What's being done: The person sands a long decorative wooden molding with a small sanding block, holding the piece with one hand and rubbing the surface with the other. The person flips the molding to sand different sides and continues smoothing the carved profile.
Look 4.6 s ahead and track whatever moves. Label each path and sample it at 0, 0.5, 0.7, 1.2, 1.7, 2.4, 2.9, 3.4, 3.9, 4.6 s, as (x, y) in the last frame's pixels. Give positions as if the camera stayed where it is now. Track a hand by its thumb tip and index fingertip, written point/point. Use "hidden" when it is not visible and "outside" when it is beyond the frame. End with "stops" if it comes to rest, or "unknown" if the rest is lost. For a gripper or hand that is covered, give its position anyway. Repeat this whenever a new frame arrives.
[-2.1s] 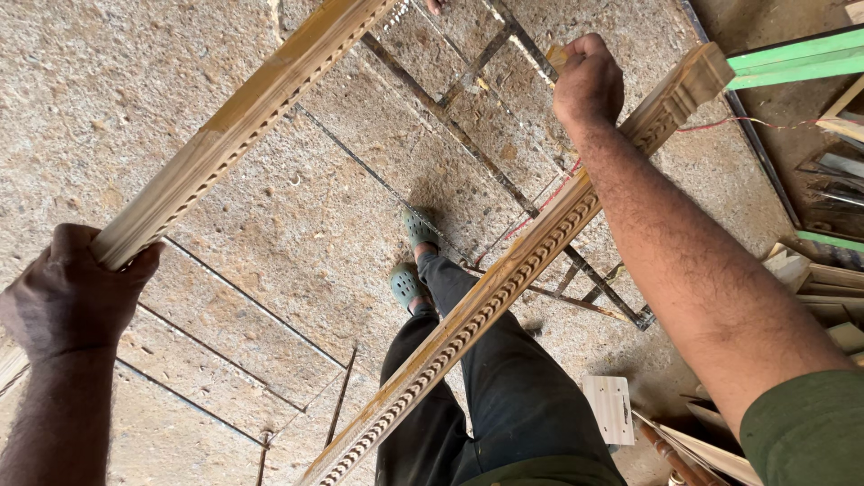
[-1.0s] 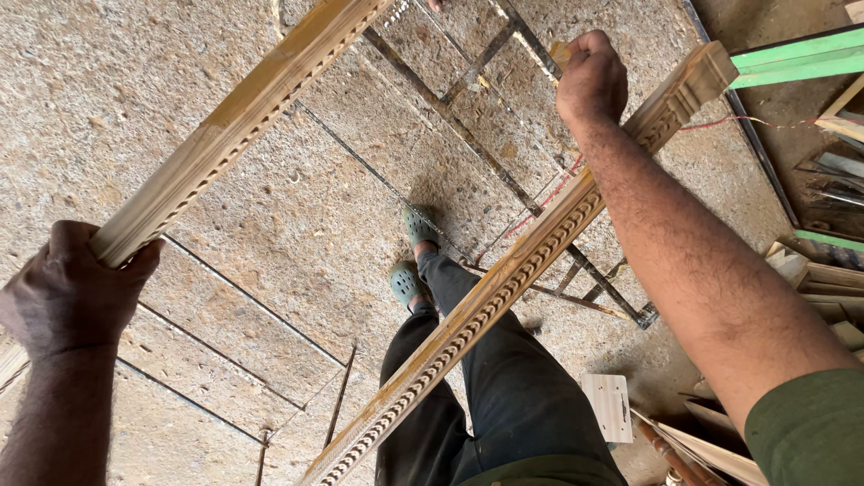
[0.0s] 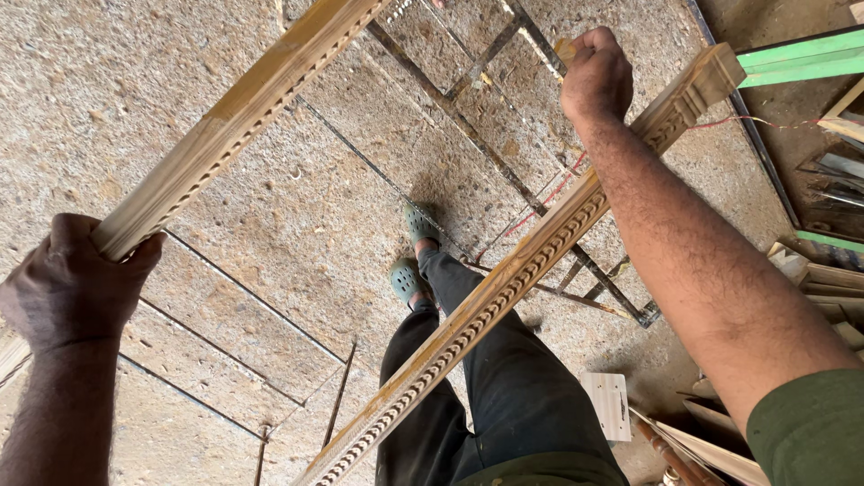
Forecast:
long carved wooden molding: (216, 138) (195, 118) (179, 119) (168, 111) (155, 122) (186, 127) (157, 134) (163, 114) (178, 114) (175, 121)
small sanding block: (566, 50) (565, 54) (559, 52) (562, 53) (551, 62) (533, 72) (526, 73) (530, 71) stops
left hand: (155, 241)/(96, 247) (141, 237)/(74, 221) (129, 239)/(100, 223) (113, 227)/(68, 216) (105, 243)/outside outside (97, 110)/(109, 124) (104, 92)/(126, 126) (113, 102)/(132, 131) (120, 104)/(138, 136)
right hand: (592, 49)/(578, 52) (586, 49)/(575, 55) (583, 48)/(571, 53) (584, 50)/(571, 55) (569, 55)/(565, 58) (543, 67)/(541, 64) (540, 72)/(535, 71) (550, 66)/(542, 66) (554, 70)/(544, 70) (554, 72)/(544, 71)

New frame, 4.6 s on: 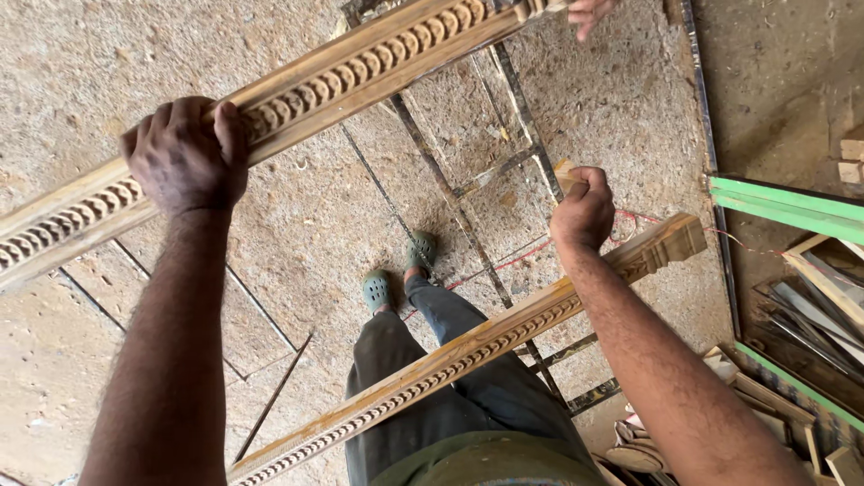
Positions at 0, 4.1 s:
long carved wooden molding: (257, 124) (212, 142)
small sanding block: (567, 175) (442, 86)
left hand: (220, 100)/(216, 126) (229, 97)/(215, 83)
right hand: (584, 181)/(575, 176) (444, 97)/(439, 83)

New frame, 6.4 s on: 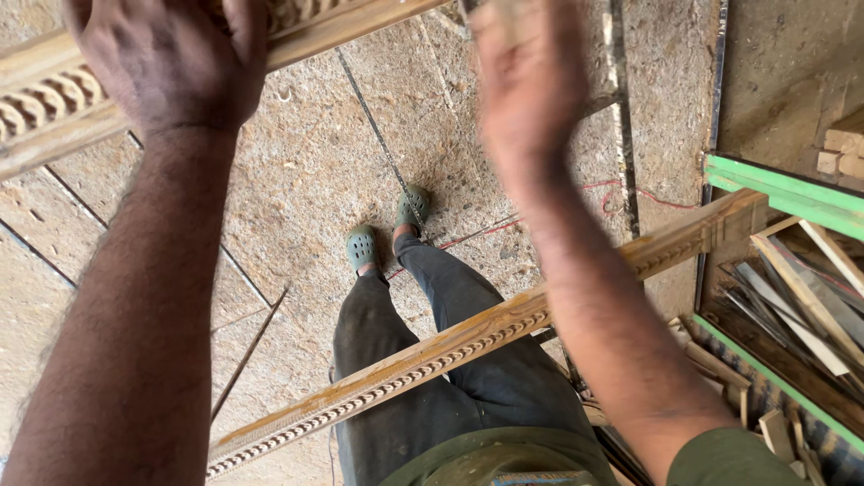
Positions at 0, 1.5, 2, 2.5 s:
long carved wooden molding: (203, 54) (265, 10) (264, 6) (268, 1)
small sanding block: (502, 16) (622, 19) (641, 17) (611, 7)
left hand: outside outside/(188, 8) stops
right hand: (497, 15)/(499, 12) (613, 6)/outside (638, 8)/outside outside

